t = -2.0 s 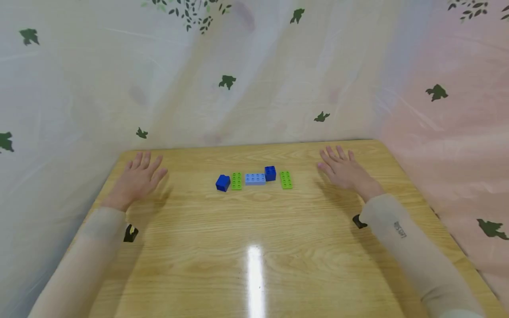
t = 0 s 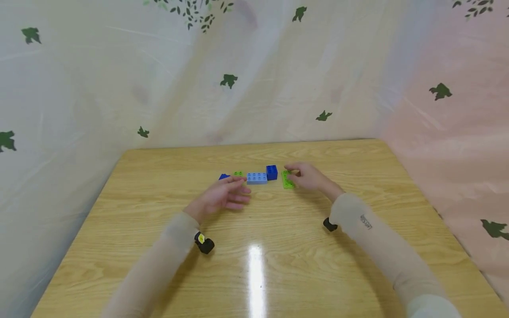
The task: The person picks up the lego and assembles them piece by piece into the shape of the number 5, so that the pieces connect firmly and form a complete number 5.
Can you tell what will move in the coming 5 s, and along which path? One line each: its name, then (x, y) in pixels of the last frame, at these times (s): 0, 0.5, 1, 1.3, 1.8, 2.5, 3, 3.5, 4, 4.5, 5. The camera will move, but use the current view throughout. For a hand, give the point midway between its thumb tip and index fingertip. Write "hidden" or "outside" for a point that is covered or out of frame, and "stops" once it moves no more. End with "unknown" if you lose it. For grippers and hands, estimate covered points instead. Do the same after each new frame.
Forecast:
lime green flat lego plate: (288, 179) (280, 190) (269, 198) (266, 198) stops
left hand: (246, 181) (251, 189) (257, 192) (258, 195) stops
right hand: (287, 171) (287, 185) (278, 195) (274, 196) (272, 197) (273, 193) (277, 167) (274, 170) stops

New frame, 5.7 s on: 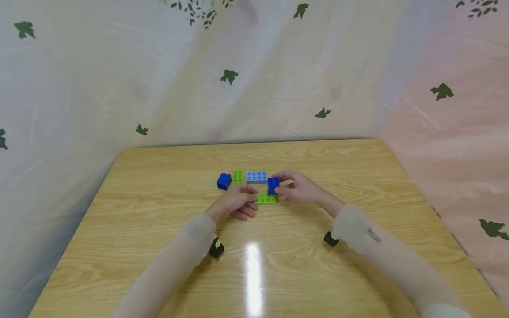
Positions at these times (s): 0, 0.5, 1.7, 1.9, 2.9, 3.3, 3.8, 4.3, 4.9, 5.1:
right hand: (275, 183) (274, 189) (273, 189) (272, 190) (272, 192) (272, 192) (271, 191) (269, 170) (261, 177) (261, 178)

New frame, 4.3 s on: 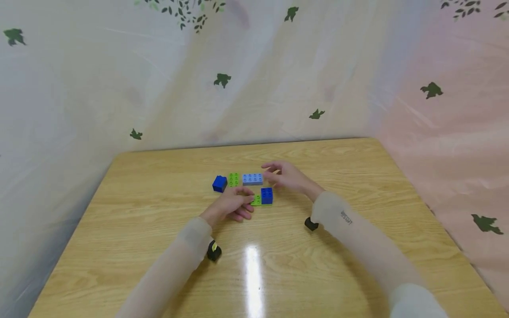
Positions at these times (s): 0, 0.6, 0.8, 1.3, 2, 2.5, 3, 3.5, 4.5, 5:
light blue long lego brick: (252, 179) (252, 179) (252, 179) (253, 180) (253, 180) (253, 180) (255, 176) (257, 180) (258, 190) (258, 189)
left hand: (254, 196) (254, 197) (254, 196) (254, 196) (254, 198) (248, 195) (241, 183) (248, 181) (253, 188) (253, 188)
right hand: (264, 171) (257, 179) (257, 180) (257, 180) (257, 180) (257, 180) (260, 176) (262, 182) (263, 192) (264, 189)

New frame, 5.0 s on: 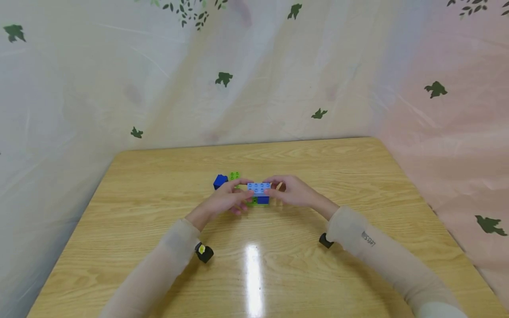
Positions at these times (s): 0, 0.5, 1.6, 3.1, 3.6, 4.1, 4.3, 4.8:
left hand: (255, 187) (252, 185) (249, 185) (252, 189) (251, 189) (230, 177) (224, 175) (224, 180)

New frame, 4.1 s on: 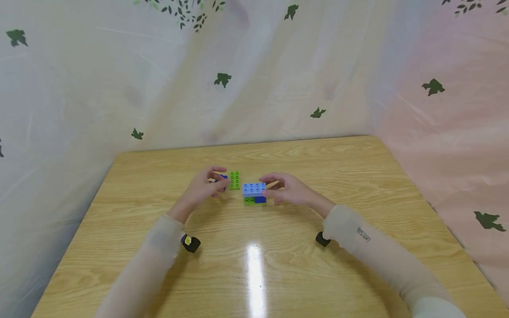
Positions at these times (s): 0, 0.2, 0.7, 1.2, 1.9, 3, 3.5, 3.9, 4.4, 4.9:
dark blue square lego brick: (222, 180) (222, 183) (221, 181) (222, 180) (223, 181) (230, 176) (235, 178) (240, 179) (245, 183) (246, 183)
left hand: (229, 176) (224, 174) (224, 179) (224, 177) (226, 180) (232, 177) (236, 179) (240, 178) (247, 184) (249, 185)

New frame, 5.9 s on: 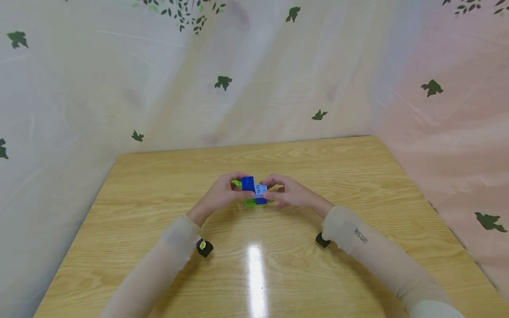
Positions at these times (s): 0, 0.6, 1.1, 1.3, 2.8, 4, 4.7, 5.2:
left hand: (254, 186) (255, 187) (255, 187) (255, 187) (253, 190) (239, 178) (238, 184) (233, 186)

